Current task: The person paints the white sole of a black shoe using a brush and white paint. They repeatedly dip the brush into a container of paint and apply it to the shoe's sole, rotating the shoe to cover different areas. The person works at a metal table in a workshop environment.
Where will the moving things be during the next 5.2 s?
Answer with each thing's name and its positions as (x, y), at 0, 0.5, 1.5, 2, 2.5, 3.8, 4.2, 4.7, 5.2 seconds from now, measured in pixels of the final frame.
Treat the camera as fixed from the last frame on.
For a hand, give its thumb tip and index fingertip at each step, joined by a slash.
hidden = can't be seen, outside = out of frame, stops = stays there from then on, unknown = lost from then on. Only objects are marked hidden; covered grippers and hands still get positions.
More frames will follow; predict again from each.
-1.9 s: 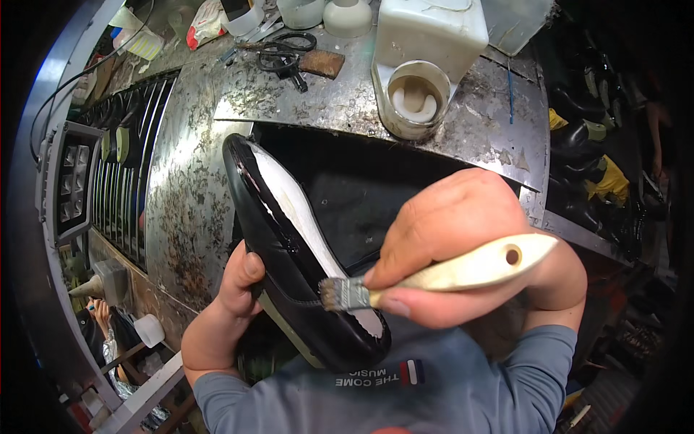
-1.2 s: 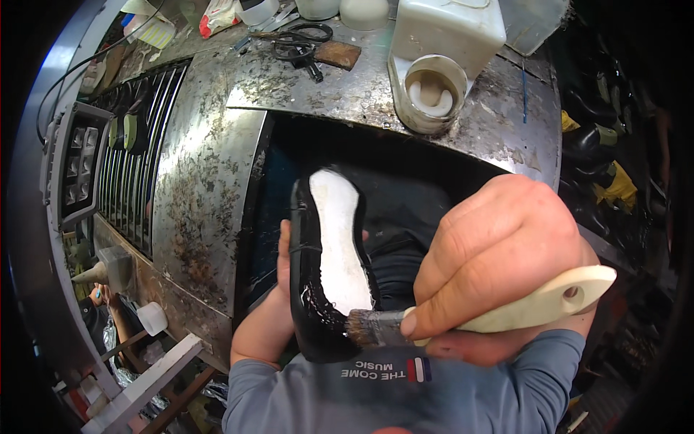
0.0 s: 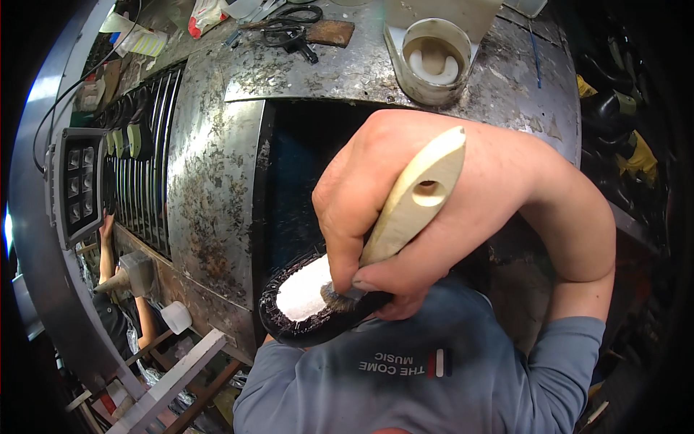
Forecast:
paintbrush with pale handle: (396, 222) (423, 209) (505, 152) (479, 120) (590, 145) hidden (499, 85) (480, 63) (494, 72)
black shoe with white sole: (323, 291) (295, 281) (151, 147) (162, 123) (153, 121) (134, 121) stops
black shoe with white sole: hidden hidden hidden hidden hidden hidden (385, 235) (327, 244) (297, 260)
left hand: (378, 232)/(434, 269) (376, 231)/(416, 253) (141, 153)/(125, 150) (160, 119)/(139, 125) (162, 142)/(142, 136) (400, 218)/(389, 107) (377, 238)/(422, 199) (313, 245)/(349, 223) (323, 293)/(309, 214)
right hand: (379, 282)/(359, 276) (402, 251)/(379, 239) (520, 166)/(499, 140) (488, 127)/(473, 115) (573, 122)/(575, 101) unknown

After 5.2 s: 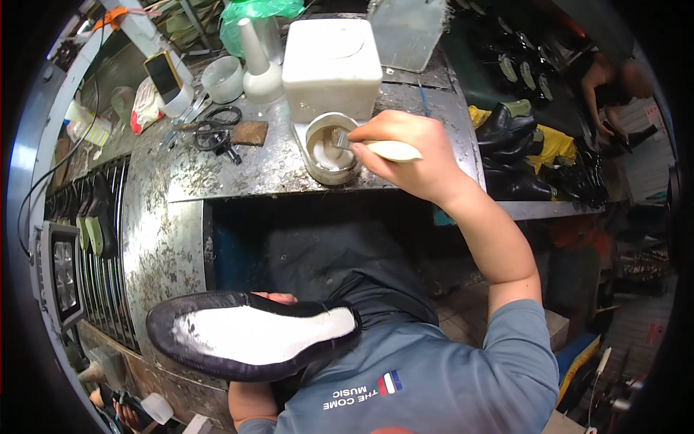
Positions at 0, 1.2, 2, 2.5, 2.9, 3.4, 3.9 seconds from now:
paintbrush with pale handle: (376, 148) (340, 251) (411, 326) (407, 328) (377, 312) (362, 282) (354, 290)
black shoe with white sole: (255, 334) (268, 320) (264, 307) (265, 305) (269, 299) (264, 290) (270, 299)
left hand: (283, 356)/(256, 295) (257, 339)/(269, 344) (227, 291)/(221, 278) (261, 295)/(218, 261) (300, 329)/(267, 279) (303, 361)/(280, 290) (257, 339)/(280, 286)
right hand: (360, 149)/(359, 137) (314, 267)/(307, 253) (387, 348)/(372, 335) (394, 348)/(375, 333) (368, 325)/(344, 311) (340, 295)/(318, 282) (334, 303)/(319, 294)

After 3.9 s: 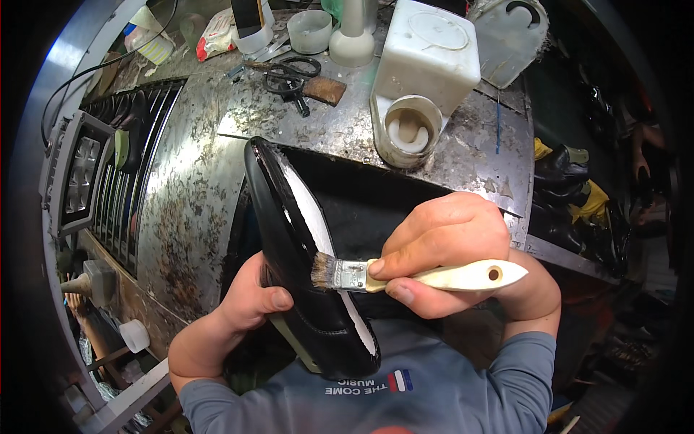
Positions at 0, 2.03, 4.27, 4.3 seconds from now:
paintbrush with pale handle: (418, 276) (423, 300) (383, 220) (387, 216)
black shoe with white sole: (307, 260) (293, 263) (296, 288) (293, 282)
left hand: (285, 299)/(317, 250) (252, 273)/(290, 240) (317, 258)/(362, 277) (301, 249)/(354, 267)
right hand: (391, 283)/(381, 270) (387, 312)/(382, 298) (372, 255)/(354, 239) (381, 247)/(359, 228)

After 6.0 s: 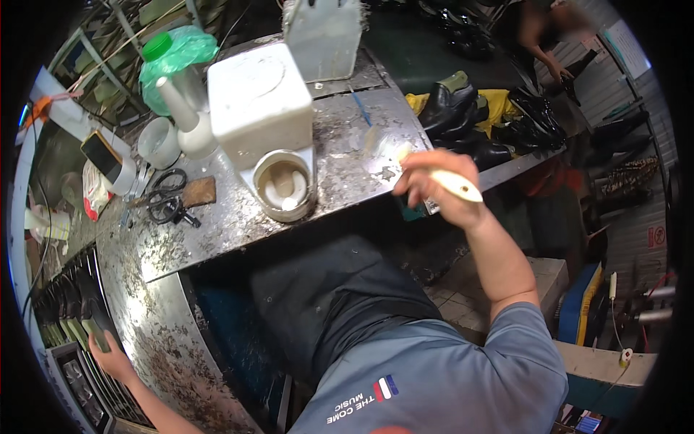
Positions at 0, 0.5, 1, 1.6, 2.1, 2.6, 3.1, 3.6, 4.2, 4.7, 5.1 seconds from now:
paintbrush with pale handle: (439, 176) (425, 123) (454, 109) (568, 88) (332, 204) (317, 170) (323, 176) (340, 205) (330, 289) (373, 323) (400, 345)
black shoe with white sole: (445, 106) (445, 106) (447, 105) (477, 110) (315, 334) (300, 361) (276, 381) (282, 376) (279, 374) (263, 370) (259, 365)
left hand: (101, 332)/(89, 331) (160, 356)/(145, 347) (183, 360)/(169, 351) (298, 316)/(278, 292) (339, 392)/(331, 326) (329, 401)/(312, 344) (334, 379)/(275, 337) (272, 382)/(275, 380) (290, 398)/(315, 398) (260, 384)/(266, 376) (225, 359)/(207, 348)
right hand: (416, 184)/(400, 166) (430, 128)/(421, 120) (459, 117)/(451, 106) (558, 95)/(551, 60) (316, 265)/(294, 198) (308, 181)/(303, 168) (311, 183)/(307, 172) (328, 222)/(315, 200) (318, 311)/(302, 295) (360, 344)/(348, 336) (392, 367)/(373, 361)

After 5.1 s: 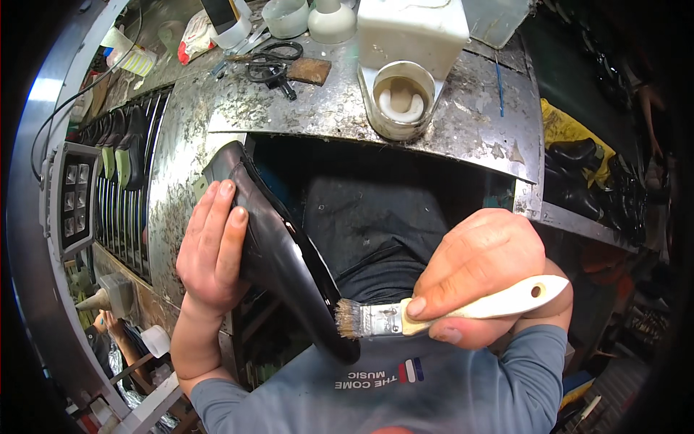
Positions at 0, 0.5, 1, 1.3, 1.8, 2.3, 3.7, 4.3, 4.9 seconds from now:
paintbrush with pale handle: (453, 308) (456, 323) (445, 287) (436, 247) (412, 249) (412, 283) (455, 118) (396, 236) (434, 309)
black shoe with white sole: (282, 252) (284, 252) (295, 245) (303, 243) (302, 255) (295, 256) (281, 257) (294, 257) (282, 251)
left hand: (249, 229)/(238, 205) (283, 240)/(235, 186) (320, 307)/(299, 232) (324, 329)/(310, 255) (304, 319)/(327, 259) (274, 292)/(314, 247) (255, 279)/(291, 238) (272, 292)/(303, 235) (249, 261)/(288, 226)
right hand: (427, 329)/(416, 310) (436, 342)/(427, 318) (419, 312)/(398, 270) (400, 255)/(373, 218) (377, 253)/(369, 236) (376, 292)/(376, 281) (435, 123)/(436, 103) (353, 252)/(352, 231) (399, 322)/(390, 310)

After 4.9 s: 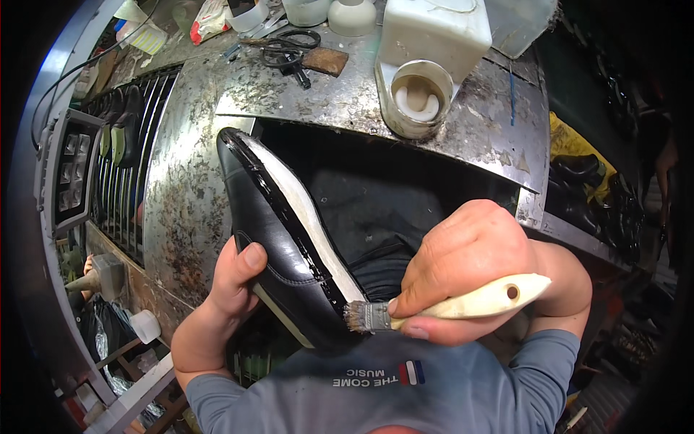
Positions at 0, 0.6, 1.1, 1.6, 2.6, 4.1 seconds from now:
paintbrush with pale handle: (447, 308) (470, 317) (457, 305) (421, 268) (421, 228) (422, 167)
black shoe with white sole: (287, 241) (312, 254) (330, 262) (321, 294) (321, 277) hidden
left hand: (255, 250)/(294, 216) (256, 226)/(306, 203) (313, 221)/(361, 217) (348, 236)/(390, 250) (322, 241)/(373, 258) (151, 137)/(139, 139)
right hand: (411, 321)/(403, 307) (426, 329)/(414, 320) (402, 316)/(388, 312) (374, 308)/(362, 306) (402, 261)/(387, 248) (420, 171)/(415, 161)

